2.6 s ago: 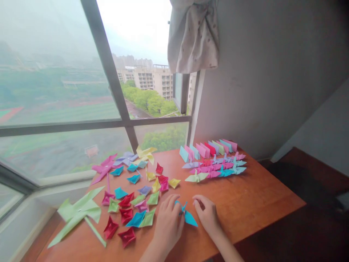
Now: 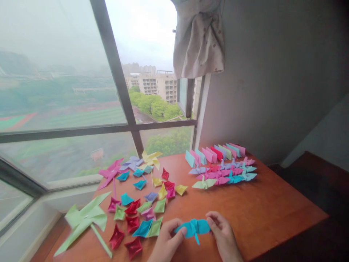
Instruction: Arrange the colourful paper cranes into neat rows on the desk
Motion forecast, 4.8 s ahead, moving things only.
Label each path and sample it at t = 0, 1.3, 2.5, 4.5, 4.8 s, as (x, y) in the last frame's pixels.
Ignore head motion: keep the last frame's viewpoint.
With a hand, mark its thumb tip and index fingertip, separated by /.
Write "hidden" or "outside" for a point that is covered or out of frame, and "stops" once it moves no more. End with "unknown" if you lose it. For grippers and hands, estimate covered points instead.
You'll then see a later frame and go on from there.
blue paper crane: (195, 228) (191, 216) (267, 181) (261, 176) (261, 176)
left hand: (187, 229)/(185, 239) (187, 225)/(187, 235) (190, 229)/(188, 242) stops
right hand: (208, 220)/(206, 219) (196, 227)/(194, 230) (271, 185)/(271, 185) (268, 185)/(269, 181) (216, 208)/(213, 205)

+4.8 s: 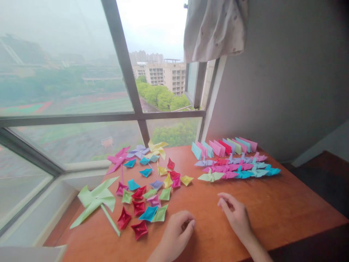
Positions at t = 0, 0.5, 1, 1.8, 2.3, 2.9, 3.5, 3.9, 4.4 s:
red paper boat: (140, 230) (140, 230) (140, 230) (142, 231) (177, 241) (198, 223) (218, 191) stops
left hand: (194, 222)/(195, 229) (185, 229)/(190, 230) (139, 240)/(144, 229) (136, 235)/(140, 234) (169, 245)/(174, 246) (182, 236)/(187, 232) (179, 236)/(185, 236) stops
right hand: (221, 200)/(219, 197) (198, 209)/(193, 208) (198, 209)/(193, 208) (198, 210)/(193, 208) (196, 227)/(192, 227) (208, 233)/(203, 234) (224, 199)/(221, 199) (223, 199)/(221, 199) (224, 201)/(221, 196)

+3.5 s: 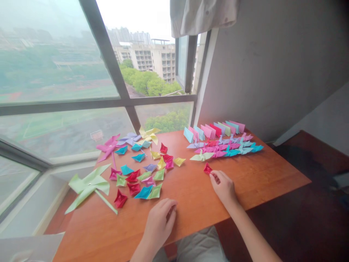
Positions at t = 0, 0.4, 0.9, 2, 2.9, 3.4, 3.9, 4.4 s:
light green paper boat: (155, 191) (155, 191) (155, 191) (156, 191) (180, 198) (219, 167) stops
left hand: (172, 209)/(178, 208) (173, 208)/(178, 207) (173, 209)/(178, 209) (150, 202)/(150, 200) (165, 204)/(169, 197) (166, 203)/(169, 201) stops
right hand: (212, 175)/(210, 175) (212, 175)/(210, 175) (212, 176)/(210, 173) (215, 177)/(213, 175) (190, 204)/(187, 208) (223, 174)/(222, 174) stops

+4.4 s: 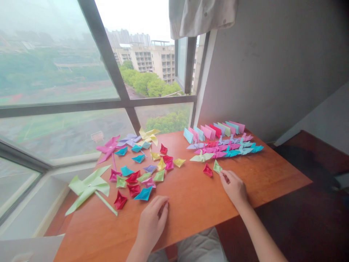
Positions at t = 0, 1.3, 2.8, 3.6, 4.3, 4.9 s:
blue paper boat: (144, 194) (146, 192) (186, 195) (226, 166) stops
left hand: (166, 205)/(170, 202) (148, 202)/(147, 195) (169, 202)/(171, 199) (169, 203)/(172, 202) stops
right hand: (221, 175)/(220, 174) (225, 175)/(223, 171) (194, 204)/(190, 205) (230, 172)/(228, 171) (231, 173)/(230, 169) (235, 173)/(232, 171)

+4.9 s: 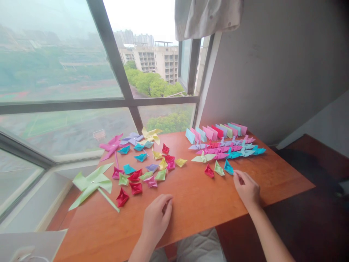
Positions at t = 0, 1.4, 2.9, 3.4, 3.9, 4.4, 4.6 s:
red paper boat: (136, 188) (172, 197) (238, 167) stops
left hand: (170, 202)/(173, 201) (161, 206)/(168, 202) (168, 207)/(174, 204) (169, 207)/(174, 204) (169, 206)/(174, 204) (149, 193)/(149, 187) (143, 186)/(141, 178)
right hand: (236, 175)/(234, 173) (198, 202)/(193, 197) (241, 173)/(242, 173) (240, 173)/(242, 173) (241, 173)/(242, 168) (243, 174)/(243, 171) (244, 174)/(242, 170)

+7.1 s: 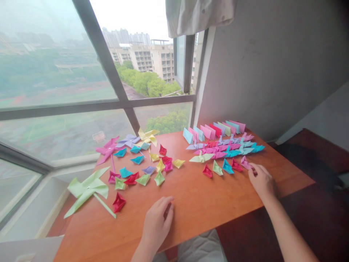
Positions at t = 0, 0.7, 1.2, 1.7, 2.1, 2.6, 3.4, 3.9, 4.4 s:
red paper boat: (119, 202) (119, 202) (119, 202) (119, 202) (136, 202) (176, 206) (188, 194) (258, 159) (253, 160)
left hand: (171, 206)/(174, 202) (171, 206)/(175, 202) (167, 206)/(171, 200) (116, 210)/(111, 204) (128, 212)/(129, 206) (167, 206)/(173, 204) (168, 204)/(172, 199) stops
right hand: (250, 169)/(249, 165) (251, 170)/(249, 165) (254, 169)/(253, 163) (254, 169)/(254, 163) (256, 169)/(257, 163) (209, 194)/(204, 190) (199, 199)/(193, 198) (266, 164)/(264, 163) (258, 164)/(257, 163)

